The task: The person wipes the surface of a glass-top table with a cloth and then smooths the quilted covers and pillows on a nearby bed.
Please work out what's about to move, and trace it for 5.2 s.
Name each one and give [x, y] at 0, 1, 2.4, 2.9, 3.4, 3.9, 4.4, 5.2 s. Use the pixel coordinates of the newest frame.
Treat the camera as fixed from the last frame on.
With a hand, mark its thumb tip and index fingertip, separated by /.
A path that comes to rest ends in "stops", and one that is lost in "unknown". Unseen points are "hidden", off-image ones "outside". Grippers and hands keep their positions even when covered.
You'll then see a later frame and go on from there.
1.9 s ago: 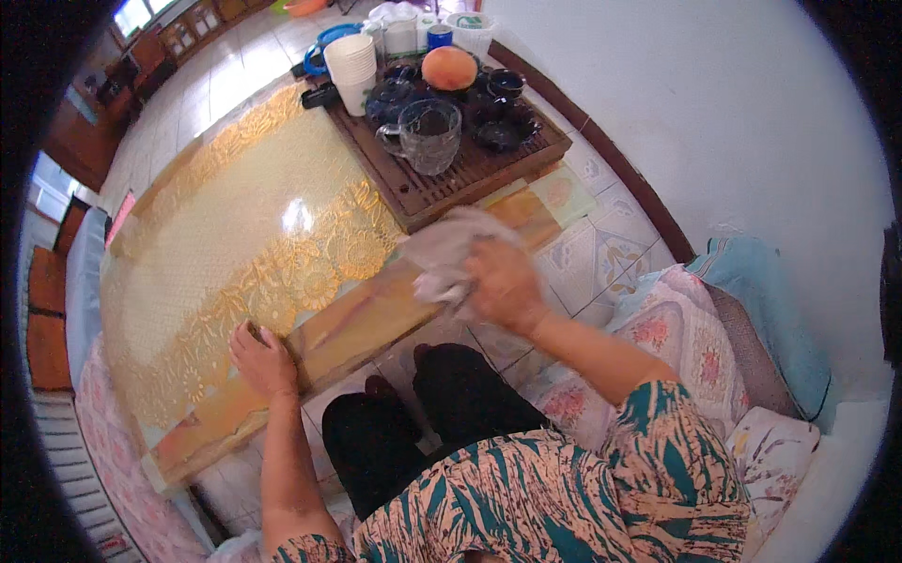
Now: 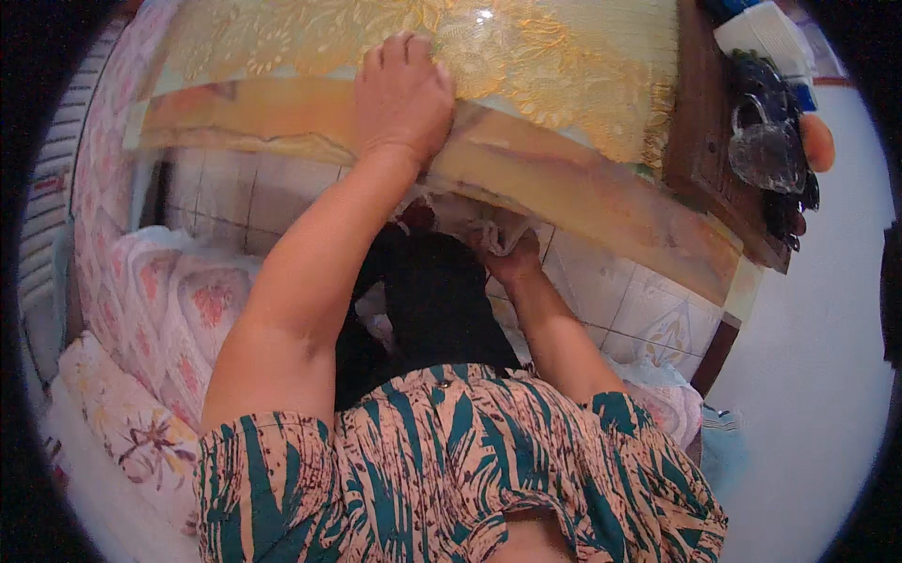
pale lilac cleaning cloth: [493, 232] [644, 255] [168, 65] [203, 29] [203, 34] [624, 31] outside outside
left hand: [441, 66]/[425, 42] [207, 199]/[207, 183] [313, 332]/[305, 313] [264, 240]/[249, 229] [163, 38]/[160, 37] outside [242, 1]/[237, 10] outside/[225, 4]
right hand: [509, 222]/[493, 211] [642, 286]/[645, 256] [187, 76]/[170, 58] [208, 68]/[194, 48] [204, 77]/[191, 64] [609, 42]/[626, 48] outside [464, 13]/outside

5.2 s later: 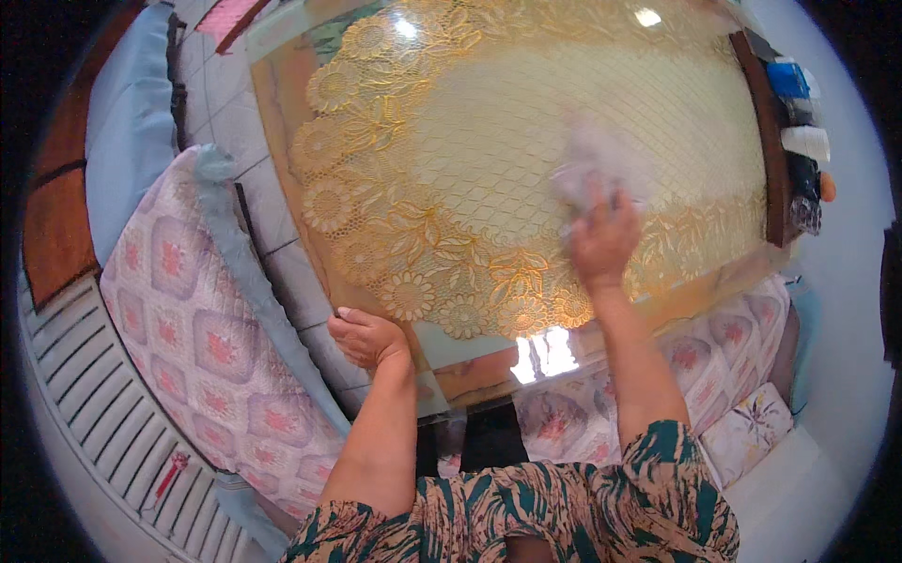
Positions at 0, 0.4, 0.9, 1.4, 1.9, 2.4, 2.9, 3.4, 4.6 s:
pale lilac cleaning cloth: [598, 166] [553, 257] [557, 266] [548, 272] [575, 299] [461, 28] [606, 298] [501, 375] [537, 131]
left hand: [344, 309]/[337, 316] [347, 303]/[338, 312] [366, 76]/[357, 40] [375, 82]/[364, 43] [376, 86]/[366, 44] [379, 93]/[366, 48] [379, 90]/[368, 46] [383, 80]/[367, 41] [508, 15]/[535, 0]
right hand: [581, 218]/[593, 182] [508, 302]/[528, 270] [511, 309]/[533, 278] [503, 313]/[524, 286] [523, 317]/[556, 303] [404, 60]/[426, 33] [564, 291]/[601, 294] [446, 356]/[486, 361] [471, 142]/[512, 126]

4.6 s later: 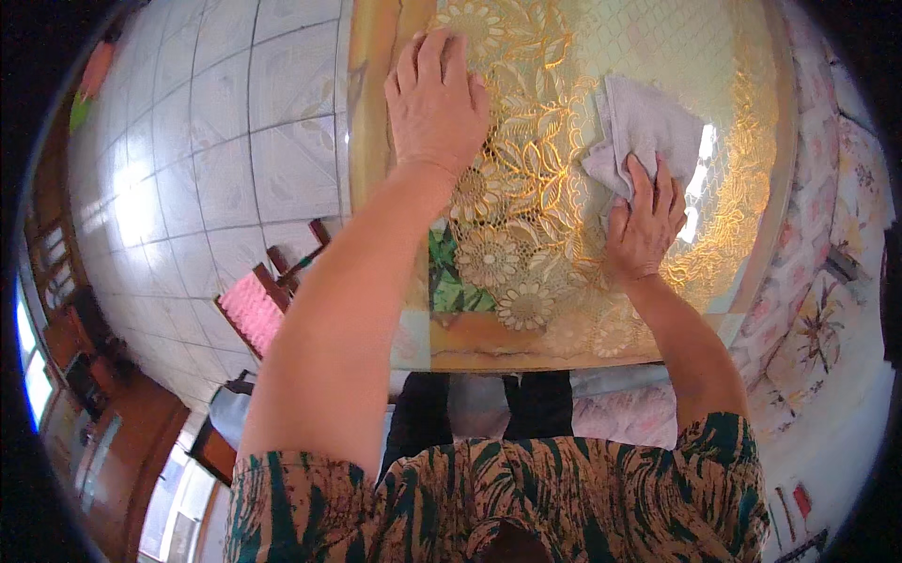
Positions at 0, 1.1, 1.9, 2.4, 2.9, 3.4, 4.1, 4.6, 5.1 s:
pale lilac cleaning cloth: [644, 138] [524, 6] [540, 24] [535, 37] [526, 33] [513, 42] [517, 36] [505, 80] [513, 76]
wooden folding stool with pink woven seat: [262, 304] [262, 304] [237, 228] [237, 95] outside outside outside outside [227, 103]
left hand: [474, 80]/[460, 38] [338, 202]/[340, 177] [241, 190]/[241, 190] [266, 48]/[278, 42] outside outside outside outside [226, 87]/[241, 93]
right hand: [622, 203]/[631, 160] [512, 66]/[519, 26] [512, 84]/[529, 48] [498, 93]/[515, 59] [479, 98]/[490, 49] [466, 102]/[483, 53] [462, 94]/[491, 47] [433, 110]/[468, 76] [441, 81]/[469, 75]

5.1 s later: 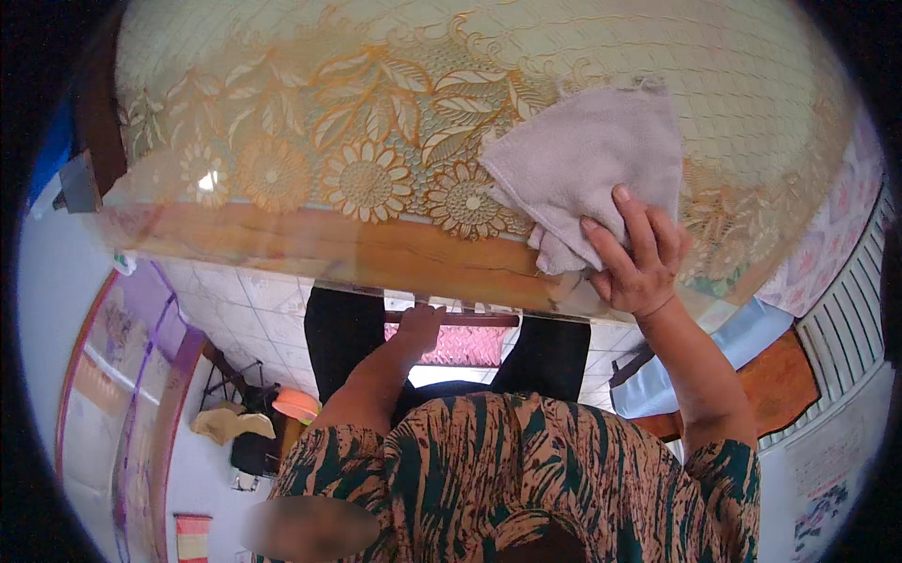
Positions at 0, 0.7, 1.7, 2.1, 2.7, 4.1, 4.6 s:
pale lilac cleaning cloth: [592, 166] [595, 168] [730, 230] [668, 221] [543, 143] [797, 172] [584, 102]
left hand: [429, 332]/[436, 317] [430, 264]/[435, 244] [356, 153]/[355, 129] [342, 94]/[323, 74] [348, 123]/[329, 100] [367, 145]/[343, 118] [372, 128]/[348, 102]
right hand: [594, 264]/[587, 223] [603, 259]/[595, 219] [686, 229]/[714, 223] [624, 238]/[639, 224] [493, 200]/[501, 169] [759, 164]/[784, 159] [530, 172]/[548, 126]

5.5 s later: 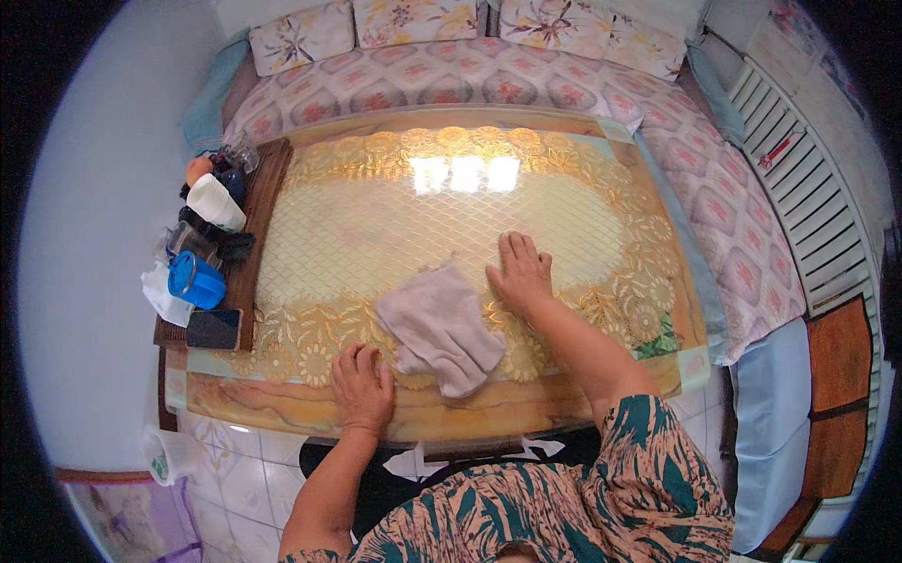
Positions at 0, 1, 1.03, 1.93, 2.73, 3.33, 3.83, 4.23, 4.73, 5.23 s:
pale lilac cleaning cloth: [440, 328] [440, 328] [440, 328] [440, 328] [439, 318] [516, 278] [421, 217] [293, 262] [574, 269] [293, 232]
left hand: [382, 369]/[372, 351] [385, 367]/[372, 349] [385, 367]/[372, 350] [380, 366]/[370, 349] [443, 347]/[415, 314] [530, 318]/[511, 279] [437, 242]/[421, 216] [326, 274]/[299, 260] [574, 309]/[573, 274] [321, 242]/[300, 228]
right hand: [491, 271]/[506, 237] [495, 279]/[508, 241] [495, 280]/[509, 242] [493, 285]/[505, 248] [582, 342]/[604, 310] [582, 349]/[603, 315] [589, 352]/[608, 317] [589, 352]/[606, 317] [595, 352]/[611, 317] [601, 353]/[614, 317]

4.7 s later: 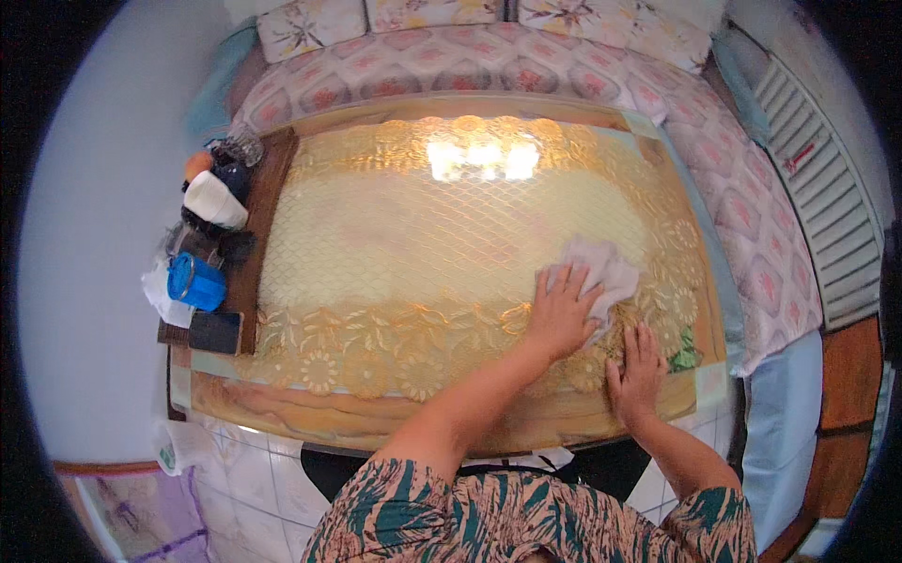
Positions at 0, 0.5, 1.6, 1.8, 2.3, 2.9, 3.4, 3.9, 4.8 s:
pale lilac cleaning cloth: [595, 277] [297, 227] [396, 331] [295, 352] [211, 377] [190, 359] [214, 370] [288, 350] [310, 337]
left hand: [592, 319]/[593, 282] [326, 238]/[305, 222] [431, 364]/[412, 329] [328, 373]/[304, 346] [235, 388]/[218, 379] [200, 358]/[178, 356] [236, 382]/[218, 379] [323, 365]/[293, 343] [337, 355]/[306, 329]
right hand: [611, 365]/[631, 330] [617, 366]/[633, 330] [556, 381]/[573, 349] [551, 378]/[570, 349] [558, 385]/[579, 354] [565, 394]/[585, 361] [549, 391]/[571, 361] [550, 387]/[568, 357] [591, 378]/[613, 352]

